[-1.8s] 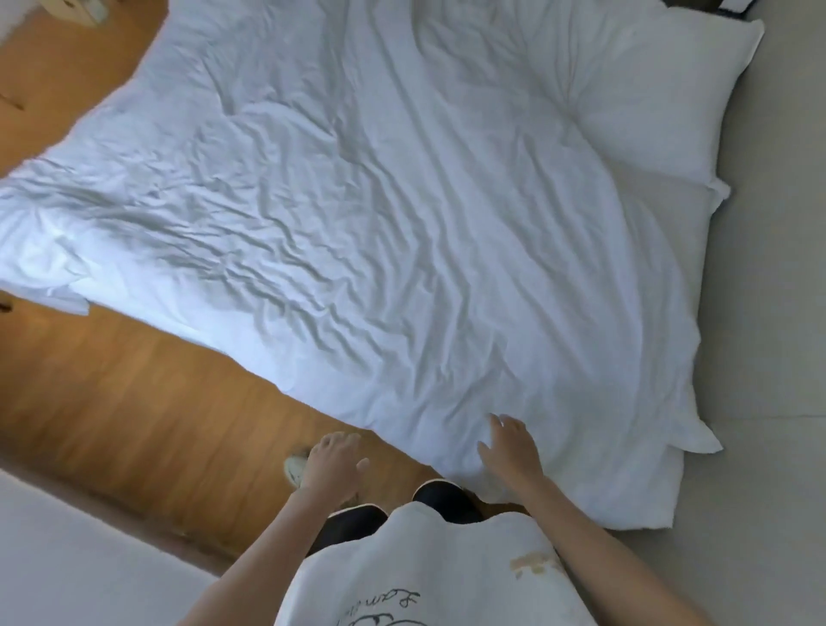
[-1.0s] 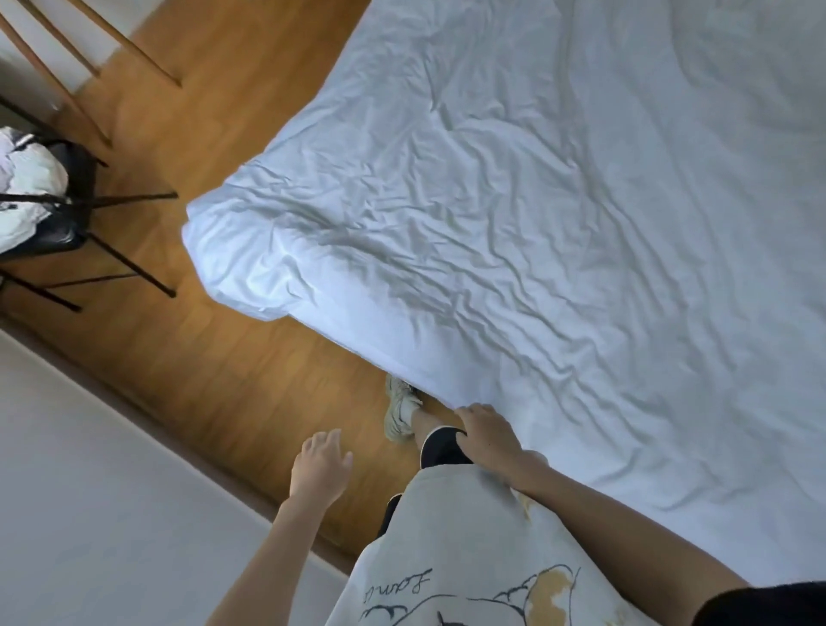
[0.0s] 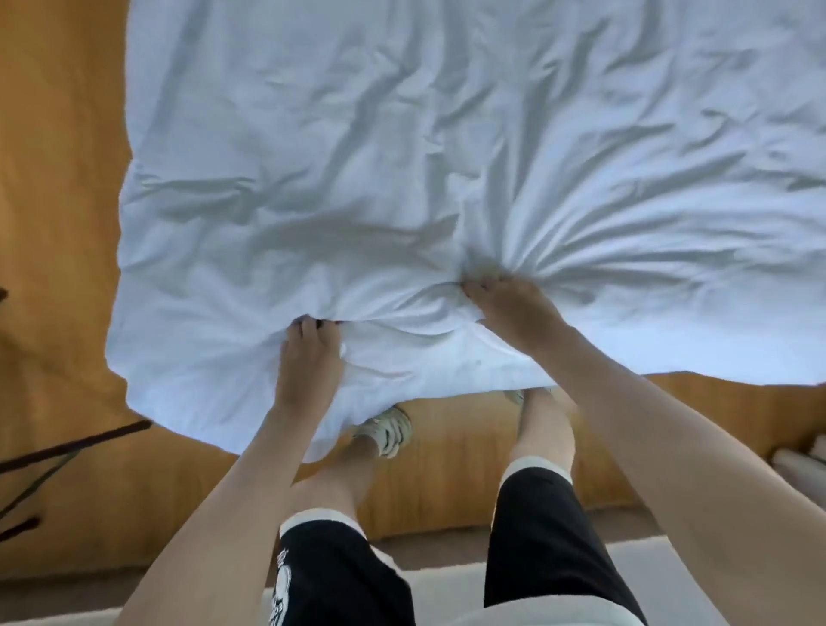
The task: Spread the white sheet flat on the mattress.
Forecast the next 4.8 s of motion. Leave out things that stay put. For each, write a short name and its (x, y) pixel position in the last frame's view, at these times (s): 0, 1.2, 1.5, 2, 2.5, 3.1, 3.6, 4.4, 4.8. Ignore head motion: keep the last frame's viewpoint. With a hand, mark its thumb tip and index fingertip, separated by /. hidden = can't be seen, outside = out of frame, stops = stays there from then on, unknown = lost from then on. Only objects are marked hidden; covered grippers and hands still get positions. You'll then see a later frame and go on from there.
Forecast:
white bed sheet: (465, 187) (556, 202) (567, 197) (624, 119) (567, 11) stops
left hand: (320, 379)/(317, 345) (490, 386)/(510, 320) (486, 359)/(501, 355) (497, 467)/(496, 450) (303, 529)/(311, 481) outside outside unknown
right hand: (489, 338)/(477, 295) (624, 374)/(622, 318) (673, 349)/(637, 326) (647, 411)/(637, 388) (489, 487)/(487, 443) outside outside outside outside

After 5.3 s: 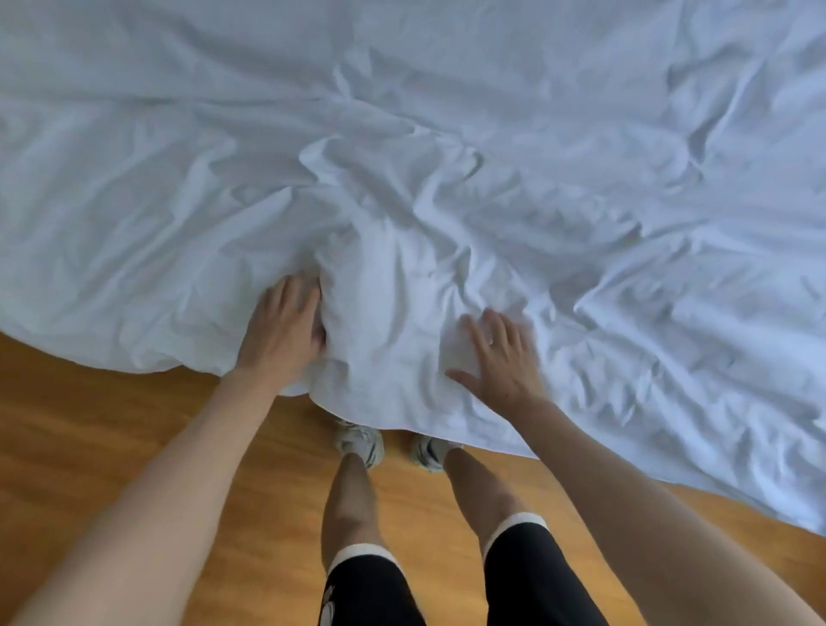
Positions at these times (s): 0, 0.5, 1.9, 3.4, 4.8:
white bed sheet: (439, 207) (432, 256) (674, 326) (695, 333) (501, 151)
left hand: (316, 332)/(311, 284) (311, 281)/(297, 289) (677, 466)/(685, 416) (601, 435)/(585, 387) outside
right hand: (451, 375)/(472, 322) (458, 313)/(475, 318) (786, 449)/(820, 427) (813, 458)/outside outside/(11, 485)

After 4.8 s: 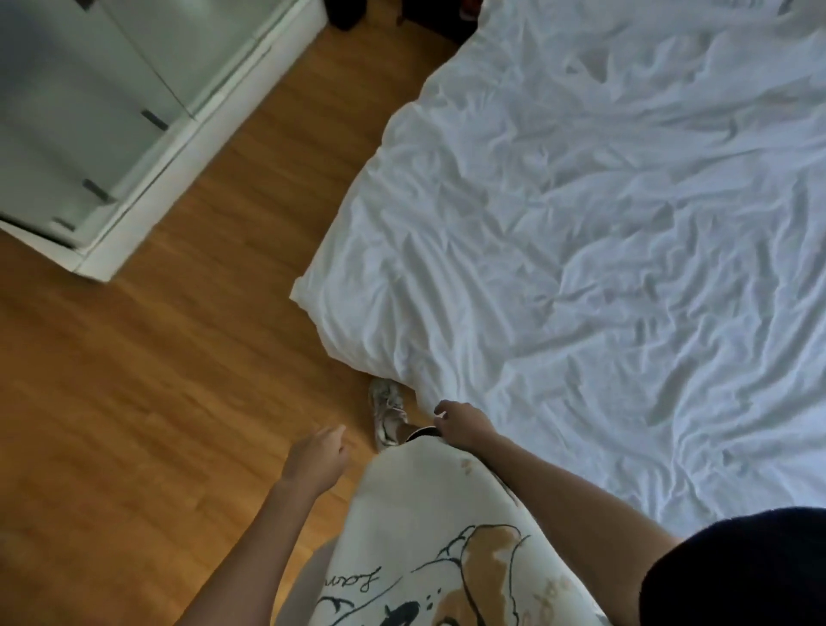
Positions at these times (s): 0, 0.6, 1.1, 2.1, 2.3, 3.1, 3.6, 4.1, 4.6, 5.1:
left hand: (347, 438)/(344, 420) (230, 287)/(245, 280) (293, 262)/(317, 255) (248, 225)/(261, 233) (226, 179)/(242, 189) (247, 19)/(255, 28) outside outside outside outside
right hand: (438, 417)/(436, 417) (323, 290)/(335, 289) (315, 293)/(352, 295) (283, 271)/(290, 280) (259, 250)/(269, 260) (318, 75)/(316, 78) outside outside outside outside

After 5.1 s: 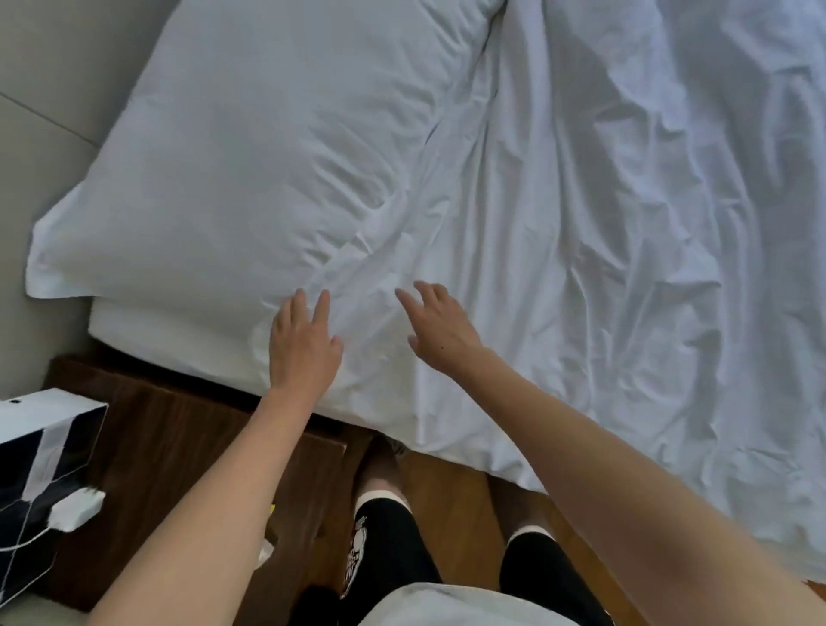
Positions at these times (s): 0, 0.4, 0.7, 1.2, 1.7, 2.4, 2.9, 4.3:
white bed sheet: (607, 258) (545, 261) (566, 264) (660, 208) (651, 223) (721, 297) outside outside
left hand: (335, 332)/(317, 287) (390, 348)/(347, 295) (387, 351)/(363, 316) (308, 403)/(305, 391) (219, 467)/(220, 459) (354, 520)/(349, 470) (500, 540)/(455, 473) outside
right hand: (414, 332)/(402, 286) (426, 306)/(395, 257) (434, 297)/(427, 307) (395, 343)/(368, 339) (285, 430)/(235, 379) (326, 444)/(398, 396) (488, 464)/(492, 463) outside

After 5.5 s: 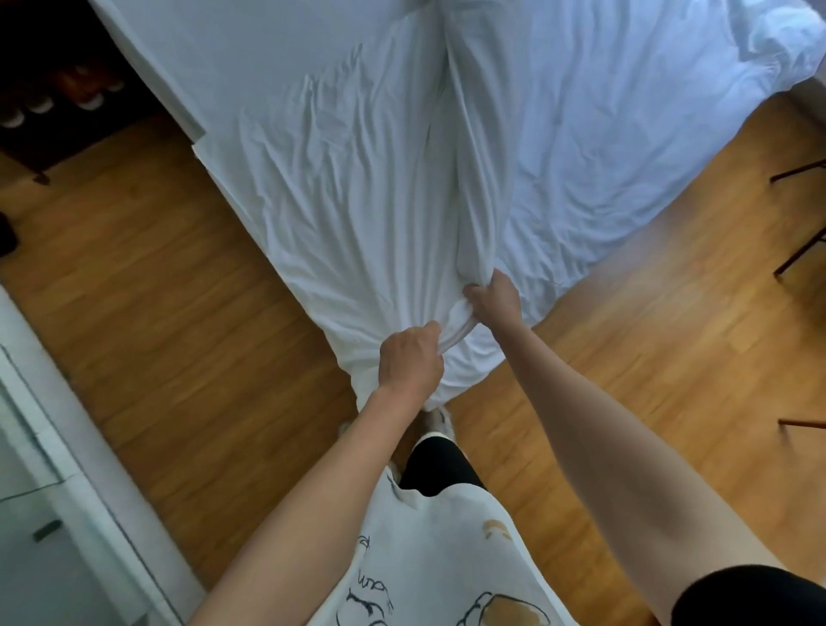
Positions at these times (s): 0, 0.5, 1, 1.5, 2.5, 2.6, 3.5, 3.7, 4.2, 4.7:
white bed sheet: (478, 155) (549, 178) (541, 173) (450, 126) stops
left hand: (423, 345)/(429, 348) (490, 411)/(496, 397) (469, 447)/(454, 426) (556, 383)/(544, 378) outside/(816, 174) outside outside outside outside outside
right hand: (472, 288)/(475, 281) (531, 353)/(530, 346) (524, 386)/(536, 389) (636, 377)/(636, 379) outside outside outside outside outside outside

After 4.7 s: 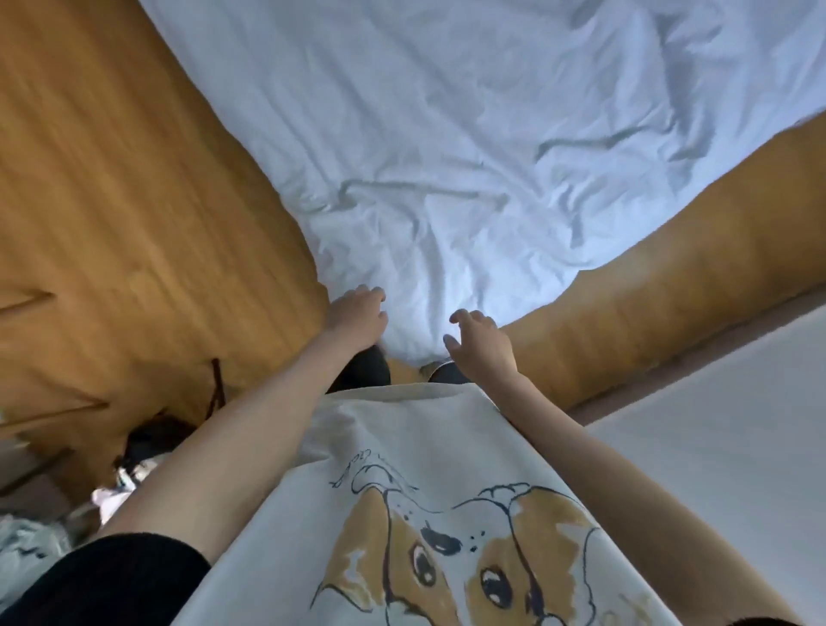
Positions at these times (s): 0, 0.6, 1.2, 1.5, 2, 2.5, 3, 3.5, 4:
white bed sheet: (478, 123) (450, 213) (423, 198) (423, 201) (439, 195) (477, 26) stops
left hand: (377, 308)/(377, 296) (383, 306)/(364, 273) (360, 391)/(365, 392) (358, 322)/(347, 299) (368, 353)/(363, 318) (426, 347)/(422, 333) (689, 274)/(667, 263) outside/(801, 17) outside
right hand: (450, 333)/(455, 318) (386, 335)/(395, 292) (395, 356)/(387, 350) (377, 323)/(377, 294) (397, 372)/(389, 343) (526, 355)/(526, 340) (798, 288)/(781, 289) outside outside

